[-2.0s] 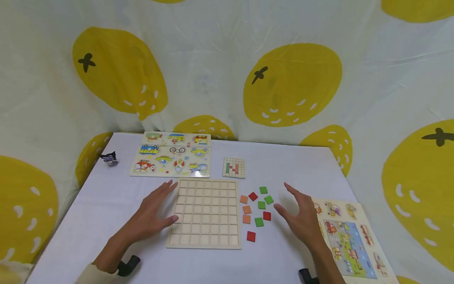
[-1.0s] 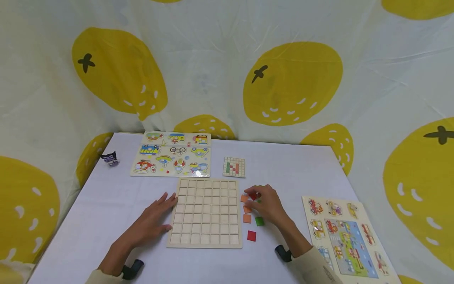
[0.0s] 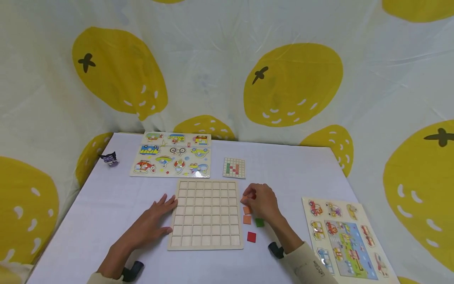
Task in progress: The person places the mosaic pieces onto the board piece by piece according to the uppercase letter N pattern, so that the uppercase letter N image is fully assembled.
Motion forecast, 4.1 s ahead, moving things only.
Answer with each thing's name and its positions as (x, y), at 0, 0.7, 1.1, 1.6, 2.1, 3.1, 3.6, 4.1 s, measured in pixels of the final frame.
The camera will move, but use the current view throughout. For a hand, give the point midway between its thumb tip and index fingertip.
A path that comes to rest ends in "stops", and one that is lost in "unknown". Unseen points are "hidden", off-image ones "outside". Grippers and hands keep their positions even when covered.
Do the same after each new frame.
orange square tile: (244, 200) (228, 201) (220, 201) (216, 201) stops
right hand: (248, 199) (233, 198) (225, 201) (222, 200) (221, 201) (249, 208) stops

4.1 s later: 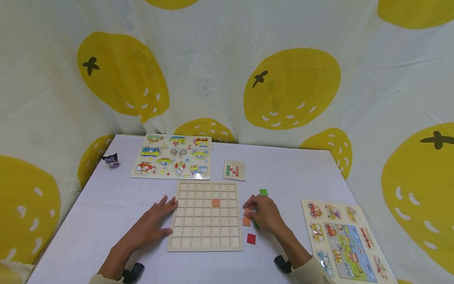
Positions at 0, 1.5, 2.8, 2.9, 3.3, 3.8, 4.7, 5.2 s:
orange square tile: (248, 213) (219, 210) (216, 212) stops
orange square tile: (246, 222) (246, 222) (246, 222) (246, 222) (246, 222) (246, 222) (246, 223) (235, 220)
right hand: (249, 213) (224, 209) (226, 207) (230, 207) (243, 212) (251, 222) (249, 222) (240, 220)

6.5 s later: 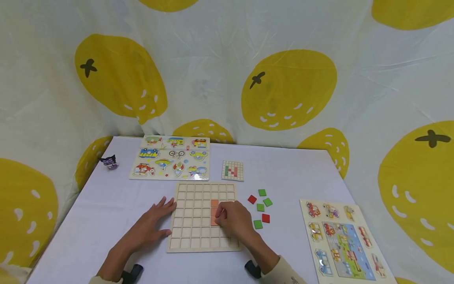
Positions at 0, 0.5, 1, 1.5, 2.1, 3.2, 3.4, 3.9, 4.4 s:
red square tile: (250, 239) (250, 239) (250, 239) (250, 238) (250, 237) (235, 232) (230, 231) (218, 230) (214, 231)
right hand: (220, 221) (225, 220) (245, 228) (252, 239) (253, 241) (242, 232) (236, 230) (224, 229) (221, 231)

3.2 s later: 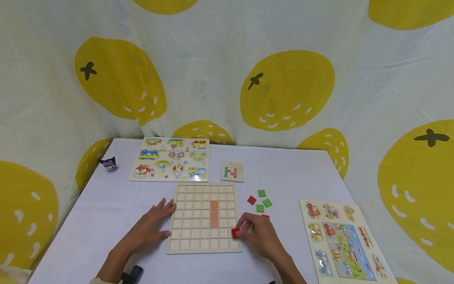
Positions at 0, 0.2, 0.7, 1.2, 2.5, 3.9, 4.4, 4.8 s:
red square tile: (235, 233) (229, 232) (217, 231) stops
red square tile: (252, 200) (252, 200) (252, 200) (252, 200) (252, 199) (238, 207) (220, 215) (211, 220)
right hand: (242, 232) (235, 231) (223, 230) (221, 232) (253, 202) (244, 207) (225, 215) (216, 219)

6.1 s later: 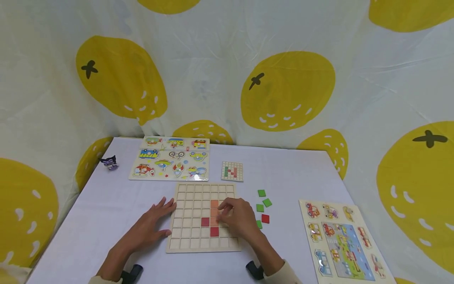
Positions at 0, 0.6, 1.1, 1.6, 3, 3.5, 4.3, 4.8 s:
red square tile: (265, 219) (265, 219) (265, 219) (264, 218) (246, 213) (224, 215) (203, 213) (198, 212)
right hand: (222, 215) (250, 211) (267, 212) (271, 220) (253, 213) (229, 215) (208, 212) (204, 211)

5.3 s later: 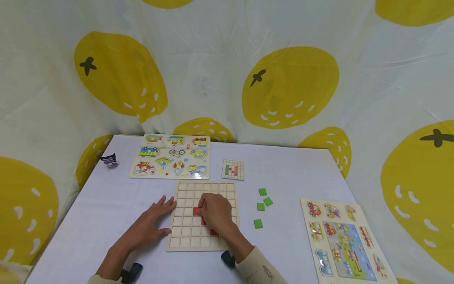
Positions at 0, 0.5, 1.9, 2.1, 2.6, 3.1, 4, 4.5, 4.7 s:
green square tile: (258, 223) (258, 223) (258, 223) (257, 223) (255, 225) (238, 217) (209, 209) (197, 204) (193, 202)
right hand: (202, 210) (213, 209) (263, 224) (262, 225) (258, 226) (244, 217) (216, 208) (202, 204) (199, 202)

